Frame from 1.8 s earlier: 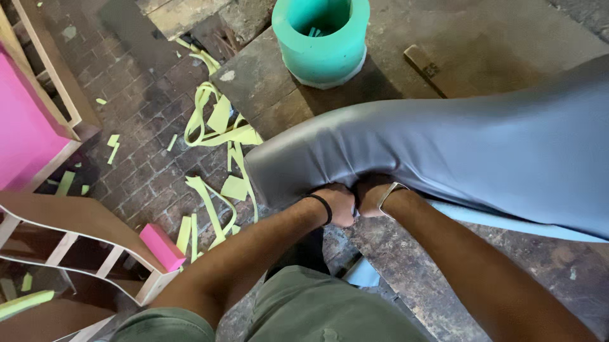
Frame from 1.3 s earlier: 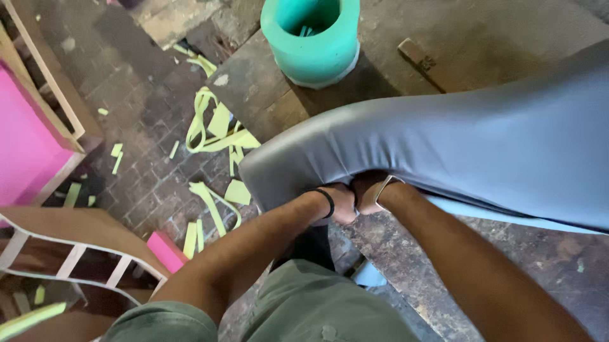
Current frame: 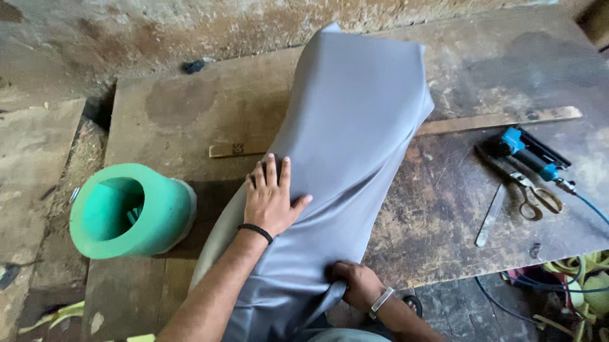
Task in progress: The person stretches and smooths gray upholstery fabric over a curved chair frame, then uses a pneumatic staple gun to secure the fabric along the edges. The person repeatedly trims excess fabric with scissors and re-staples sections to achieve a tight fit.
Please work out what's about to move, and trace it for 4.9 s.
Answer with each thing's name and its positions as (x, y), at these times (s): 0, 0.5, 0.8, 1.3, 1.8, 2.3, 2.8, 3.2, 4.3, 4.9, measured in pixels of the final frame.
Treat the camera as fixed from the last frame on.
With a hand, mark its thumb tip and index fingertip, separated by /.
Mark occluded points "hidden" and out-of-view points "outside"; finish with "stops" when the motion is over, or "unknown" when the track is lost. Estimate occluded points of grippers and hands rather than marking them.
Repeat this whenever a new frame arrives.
curved chair frame covered in gray fabric: (328, 171) (315, 170) (306, 168) (300, 149) (296, 151) (305, 159) (293, 151) (285, 152) (269, 165) (251, 172)
large metal scissors: (521, 184) (521, 184) (521, 184) (502, 167) (473, 193) (387, 198) (351, 183) (325, 185) (268, 252) (258, 299)
gray fabric offcut: hidden hidden hidden hidden hidden hidden hidden hidden (316, 234) (322, 248)
left hand: (308, 198)/(284, 158) (302, 201)/(275, 172) (341, 264)/(311, 241) (341, 275)/(323, 272) (295, 215)/(297, 215) (322, 234)/(330, 227) (316, 233)/(317, 228) (319, 229)/(327, 222) (343, 226)/(341, 240) (364, 253)/(365, 254)
right hand: (338, 288)/(331, 278) (403, 251)/(405, 239) (512, 201)/(520, 187) (493, 193)/(502, 177) (475, 215)/(483, 221) (404, 206)/(406, 208) (383, 188)/(383, 181) (357, 182)/(363, 170) (300, 234)/(300, 214) (290, 285)/(291, 267)

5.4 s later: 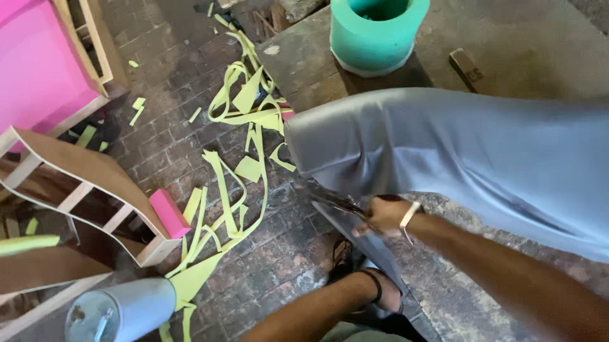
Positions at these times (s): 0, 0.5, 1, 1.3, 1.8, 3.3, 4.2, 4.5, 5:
curved chair frame covered in gray fabric: (476, 157) (476, 157) (536, 195) (472, 210) (443, 202) (451, 199) (446, 207) (459, 206) (491, 188)
large metal scissors: (350, 207) (469, 269) (469, 301) stops
gray fabric offcut: (366, 247) (345, 306) stops
left hand: (402, 312)/(390, 305) (293, 210)/(295, 205) (372, 137)/(382, 129) (399, 196)/(412, 224) (365, 239)/(368, 240) (384, 196)/(426, 172) (378, 202)/(422, 183) (399, 201)/(444, 162) (428, 197)/(460, 150)
right hand: (355, 239)/(372, 224) (456, 290)/(468, 298) (380, 225)/(385, 210) (356, 218)/(366, 213) (355, 228)/(343, 226) (407, 243)/(398, 222) (408, 221)/(402, 211) (425, 216)/(415, 204) (447, 195)/(423, 189)

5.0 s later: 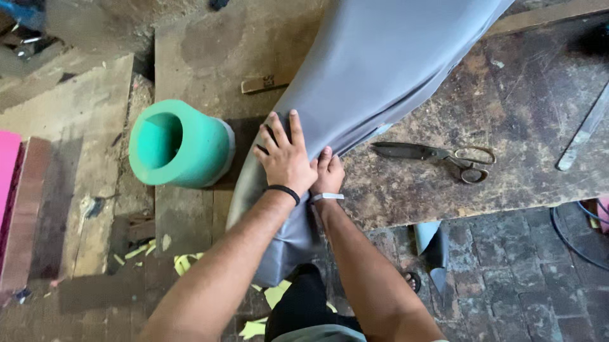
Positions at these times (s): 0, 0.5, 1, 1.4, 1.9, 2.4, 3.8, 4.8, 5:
curved chair frame covered in gray fabric: (347, 90) (343, 93) (349, 101) (352, 107) (357, 124) (359, 119) (358, 65) stops
blue pneumatic staple gun: hidden hidden hidden hidden hidden hidden (537, 129) (365, 180) (375, 170)
left hand: (327, 151)/(290, 111) (297, 171)/(286, 131) (336, 156)/(346, 112) (328, 159)/(341, 114) (321, 162)/(324, 120) (309, 209)/(296, 165) (278, 181)/(270, 136) (286, 181)/(274, 134) (290, 179)/(275, 131)
right hand: (328, 136)/(319, 152) (327, 133)/(318, 149) (339, 149)/(326, 158) (320, 180)/(314, 197) (325, 208)/(324, 224) (318, 200)/(307, 210) (524, 126)/(539, 112) (359, 198)/(365, 175) (355, 191)/(357, 159)

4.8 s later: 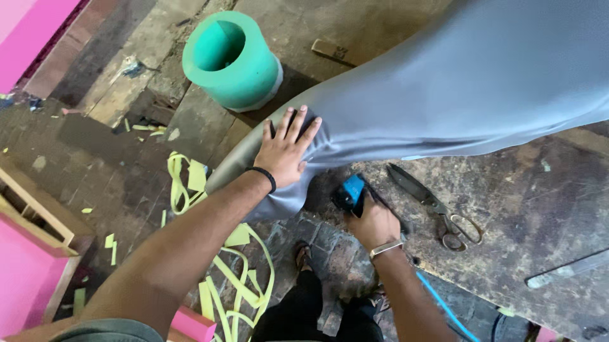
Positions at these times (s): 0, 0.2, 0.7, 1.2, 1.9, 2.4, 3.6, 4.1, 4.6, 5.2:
curved chair frame covered in gray fabric: (423, 105) (426, 108) (409, 131) (404, 145) (406, 143) (420, 119) (395, 127) (402, 125) (424, 124) (422, 128)
blue pneumatic staple gun: (366, 204) (380, 203) (377, 227) (377, 227) (377, 227) (381, 221) (354, 203) (358, 222) (373, 211) (365, 204)
left hand: (302, 164)/(318, 120) (307, 165)/(320, 119) (346, 144)/(367, 112) (334, 162)/(360, 130) (349, 183)/(369, 145) (338, 164)/(364, 134) (317, 175)/(356, 130) (336, 169)/(359, 125) (356, 158)/(388, 137) (348, 153)/(378, 130)
right hand: (352, 215)/(369, 199) (352, 207)/(372, 183) (374, 166)/(370, 151) (388, 190)/(361, 185) (398, 181)/(378, 170) (354, 201)/(373, 208) (349, 193)/(349, 204) (356, 209)/(351, 220) (385, 206)/(370, 196) (373, 195)/(362, 194)

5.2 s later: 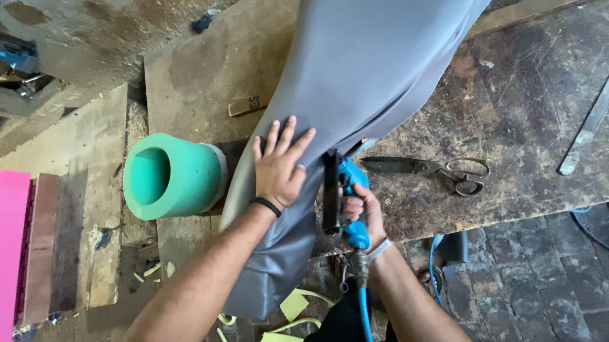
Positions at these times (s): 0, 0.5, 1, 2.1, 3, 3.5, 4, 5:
curved chair frame covered in gray fabric: (343, 100) (331, 118) (333, 98) (324, 89) (298, 88) (291, 103) (300, 107) (302, 132)
blue pneumatic staple gun: (348, 198) (326, 218) (357, 202) (293, 222) stops
left hand: (301, 166)/(310, 129) (286, 163)/(302, 136) (289, 154)/(303, 128) (311, 140)/(313, 117) (295, 224)/(283, 204) (226, 253)/(188, 240) (249, 236)/(232, 205) (266, 257)/(251, 208)
right hand: (354, 183)/(343, 189) (331, 201)/(318, 211) (357, 219)/(361, 204) (331, 159)/(329, 137) (259, 128)/(257, 80) (273, 130)/(268, 85) (304, 227)/(298, 220) (285, 221)/(284, 215)

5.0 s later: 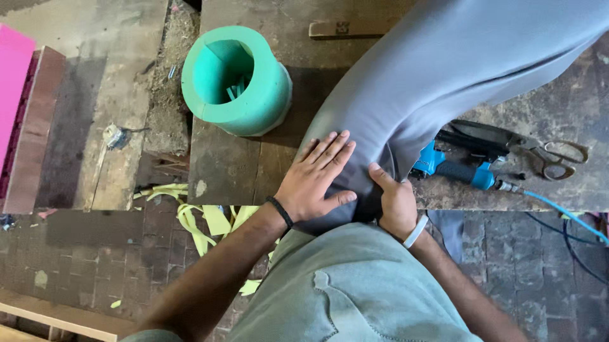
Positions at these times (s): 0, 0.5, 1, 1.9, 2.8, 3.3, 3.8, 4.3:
curved chair frame covered in gray fabric: (442, 71) (440, 84) (404, 114) (428, 105) (443, 78) (444, 38) (447, 32) (441, 36)
left hand: (354, 195)/(350, 141) (354, 217)/(350, 155) (367, 197)/(418, 209) (417, 223)/(421, 222) (344, 149)/(347, 113) (382, 182)/(354, 161) (340, 169)/(336, 168) (259, 155)/(268, 148)
right hand: (374, 166)/(366, 160) (378, 186)/(375, 170) (378, 239)/(379, 219) (383, 211)/(379, 205) (406, 185)/(399, 178) (394, 171)/(374, 160) (359, 161)/(343, 153) (357, 166)/(355, 160)

